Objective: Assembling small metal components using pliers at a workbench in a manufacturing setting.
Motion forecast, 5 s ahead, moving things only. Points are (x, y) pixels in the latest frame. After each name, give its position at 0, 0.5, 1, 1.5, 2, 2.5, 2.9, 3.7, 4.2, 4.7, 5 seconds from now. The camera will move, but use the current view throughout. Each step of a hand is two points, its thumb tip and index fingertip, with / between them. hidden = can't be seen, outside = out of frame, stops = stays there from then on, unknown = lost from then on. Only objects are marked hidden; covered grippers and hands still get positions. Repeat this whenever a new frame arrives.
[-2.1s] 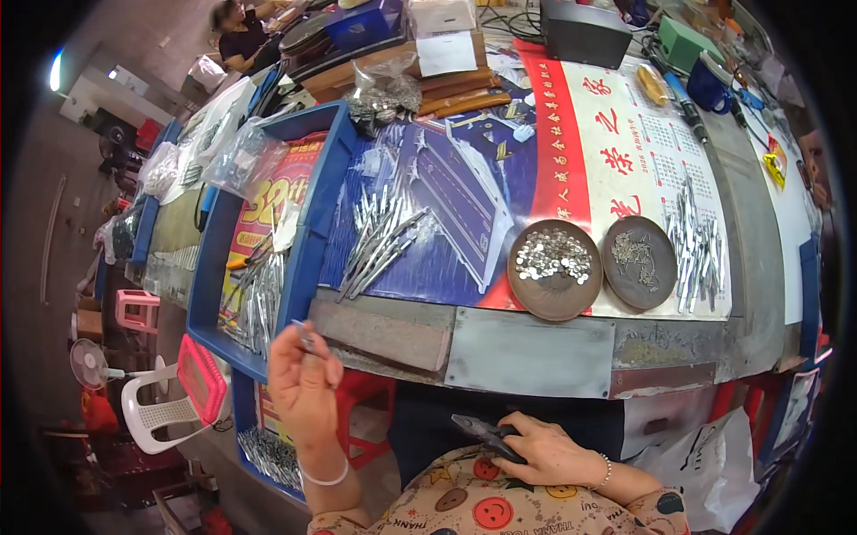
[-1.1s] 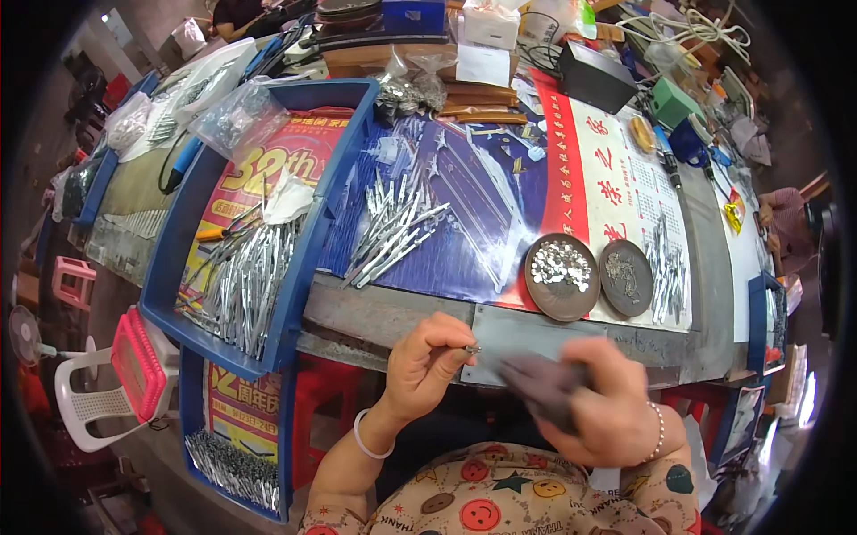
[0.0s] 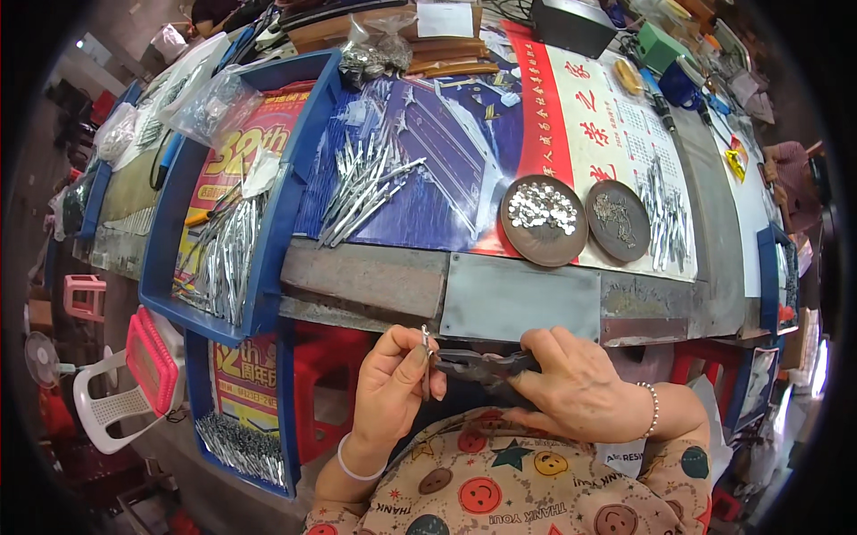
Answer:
dark-handled pliers: (487, 368) (488, 366) (485, 372) (485, 374) (475, 391) (458, 393) (458, 401) (487, 403) (486, 394) (472, 391) (486, 392)
left hand: (418, 350)/(425, 348) (429, 349)/(432, 350) (419, 347)/(422, 349) (429, 356)/(430, 359) (415, 366)/(416, 366) (192, 441)/(194, 440) (192, 437)/(191, 433) (541, 435)/(737, 503) (351, 371)/(350, 363) (420, 412)/(418, 376) (398, 214)/(403, 194)
right hand: (518, 419)/(522, 387) (520, 414)/(524, 385) (511, 423)/(519, 389) (518, 412)/(522, 390) (504, 448)/(483, 422) (488, 427)/(495, 409) (485, 438)/(491, 418) (505, 442)/(504, 424) (507, 431)/(507, 415) (498, 428)/(500, 414) (506, 429)/(505, 412)

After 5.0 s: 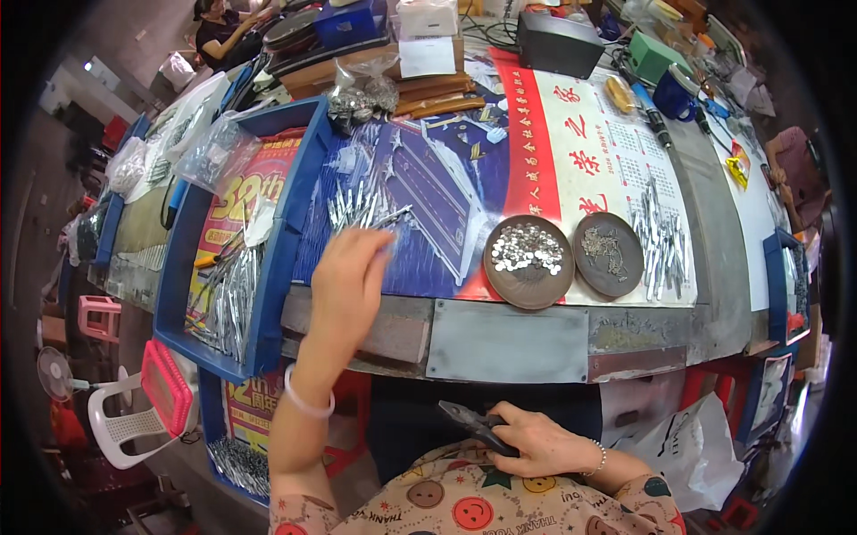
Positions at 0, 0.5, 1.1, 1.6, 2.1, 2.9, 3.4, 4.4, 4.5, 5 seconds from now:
dark-handled pliers: (477, 425) (478, 426) (475, 423) (511, 374) (454, 353) (479, 399) (480, 400) (470, 409) stops
slim silver metal piece: (388, 219) (400, 211) (375, 293) (413, 344) (403, 342) (418, 393) (428, 391) (419, 394) (418, 394) (407, 387)
left hand: (384, 263)/(387, 244) (391, 218)/(390, 209) (378, 301)/(374, 281) (408, 345)/(406, 336) (399, 347)/(399, 338) (407, 386)/(415, 388) (420, 385)/(426, 384) (413, 392)/(415, 394) (412, 393)/(414, 395) (398, 394)/(405, 386)
right hand: (495, 460)/(495, 444) (497, 459)/(499, 443) (485, 460)/(484, 441) (500, 404)/(493, 391) (475, 399)/(485, 382) (505, 449)/(509, 419) (510, 443)/(516, 418) (500, 449)/(505, 425) (497, 450)/(507, 432) (484, 478)/(473, 450)

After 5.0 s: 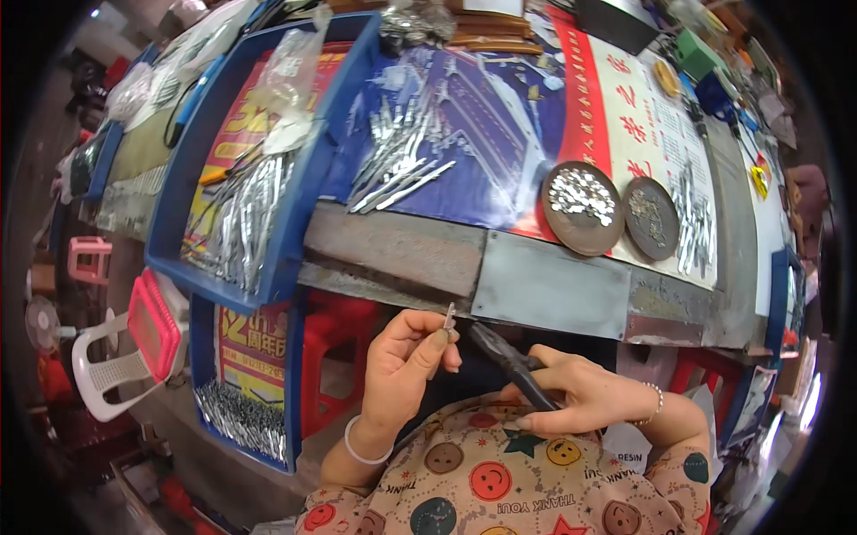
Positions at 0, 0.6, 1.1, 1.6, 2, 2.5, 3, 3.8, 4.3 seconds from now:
dark-handled pliers: (512, 364) (488, 373) (467, 385) (460, 386) (464, 385) (466, 373) (460, 376) (459, 390) (489, 386)
slim silver metal piece: (447, 328) (233, 418) (220, 421) hidden hidden hidden hidden hidden hidden
clear plastic bag: (292, 67) (292, 67) (292, 67) (292, 67) (292, 67) (261, 69) (255, 72) (252, 57) (256, 70)
crumpled white tissue: (288, 132) (288, 132) (288, 132) (288, 132) (288, 132) (288, 132) (294, 117) (325, 57) (325, 57)
left hand: (438, 336)/(444, 328) (239, 419)/(238, 413) (224, 424)/(222, 421) (161, 395)/(163, 387) (274, 129)/(253, 84) (241, 75)/(236, 66) (293, 133)/(276, 122) (276, 72)/(270, 68) (411, 211)/(409, 200)
right hand: (526, 435)/(509, 405) (513, 422)/(514, 397) (488, 431)/(498, 405) (485, 425)/(494, 401) (487, 424)/(492, 399) (491, 407)/(493, 391) (482, 415)/(486, 396) (479, 427)/(487, 407) (502, 430)/(503, 407)

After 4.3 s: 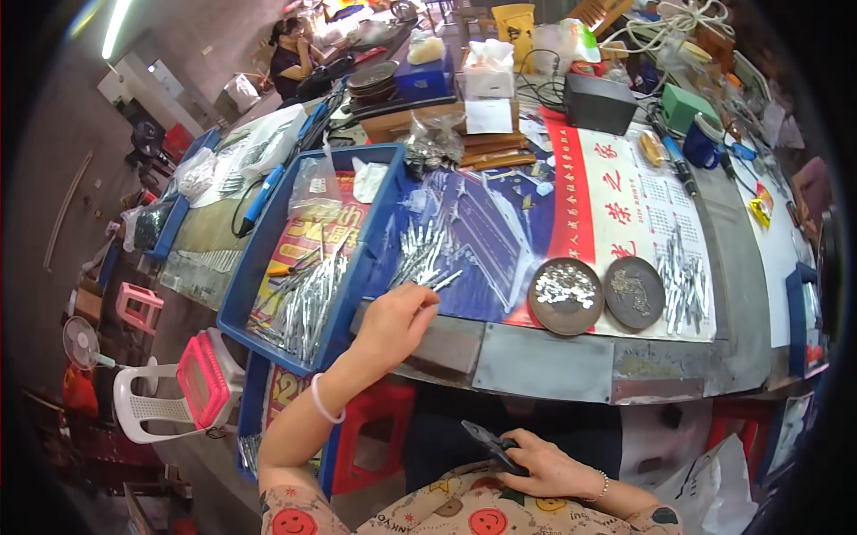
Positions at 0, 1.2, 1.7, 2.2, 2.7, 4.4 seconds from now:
dark-handled pliers: (494, 447) (547, 415) (553, 390) (517, 362) (515, 406) (522, 420)
slim silver metal piece: (443, 284) (473, 333) (468, 347) (462, 345) (469, 390) (489, 391)
left hand: (430, 308)/(429, 300) (468, 338)/(468, 329) (468, 345)/(467, 339) (461, 347)/(461, 342) (462, 378)/(469, 381) (482, 391)/(483, 393)
right hand: (503, 483)/(507, 465) (537, 444)/(540, 434) (533, 408)/(542, 382) (525, 401)/(532, 381) (532, 451)/(541, 423) (537, 463)/(542, 449)

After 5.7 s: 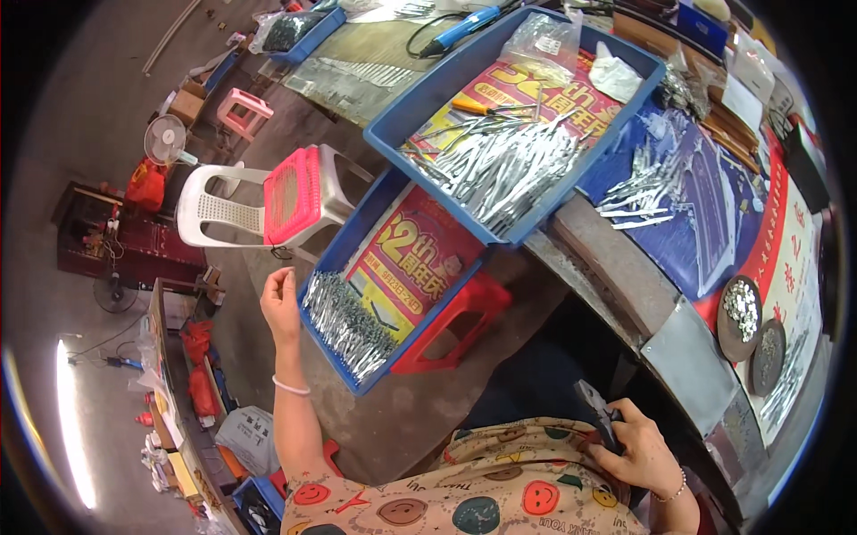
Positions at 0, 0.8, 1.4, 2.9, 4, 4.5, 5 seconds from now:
dark-handled pliers: (600, 415) (625, 431) (626, 434) (661, 389) (650, 395) (642, 399) (645, 412)
slim silver metal piece: (643, 223) (637, 217) (687, 264) (657, 335) (645, 350) (640, 363) (632, 363)
left hand: (292, 276)/(293, 275) (630, 221)/(629, 214) (677, 273)/(688, 259) (649, 332)/(651, 334) (642, 347)/(638, 350) (636, 358)/(632, 360) (629, 360)/(626, 363)
right hand: (595, 453)/(609, 445) (615, 463)/(617, 455) (612, 459)/(618, 449) (652, 437)/(674, 417) (635, 450)/(655, 419) (637, 444)/(655, 435) (636, 469)/(620, 445)

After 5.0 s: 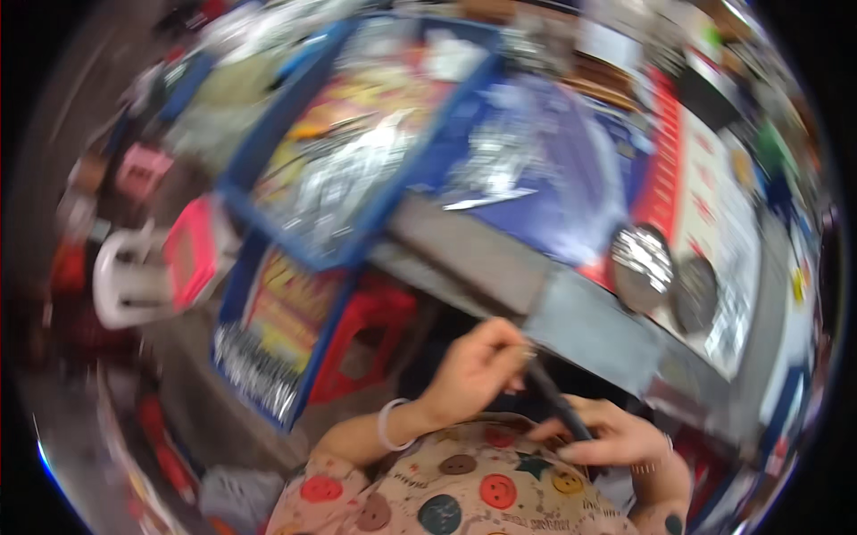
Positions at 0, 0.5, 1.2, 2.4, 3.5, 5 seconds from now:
dark-handled pliers: (556, 399) (500, 398) (503, 399) (543, 407) (512, 414) (600, 331)
slim silver metal piece: (485, 201) (485, 201) (485, 201) (485, 201) (514, 203) (561, 296)
left hand: (522, 349)/(521, 352) (226, 344)/(229, 344) (200, 340)/(202, 337) (538, 390)/(576, 393) (504, 201)/(503, 191) (558, 300)/(561, 290)
right hand: (559, 460)/(538, 437) (512, 449)/(501, 430) (509, 446)/(521, 428) (547, 444)/(552, 434) (528, 449)/(533, 435) (587, 379)/(611, 372)

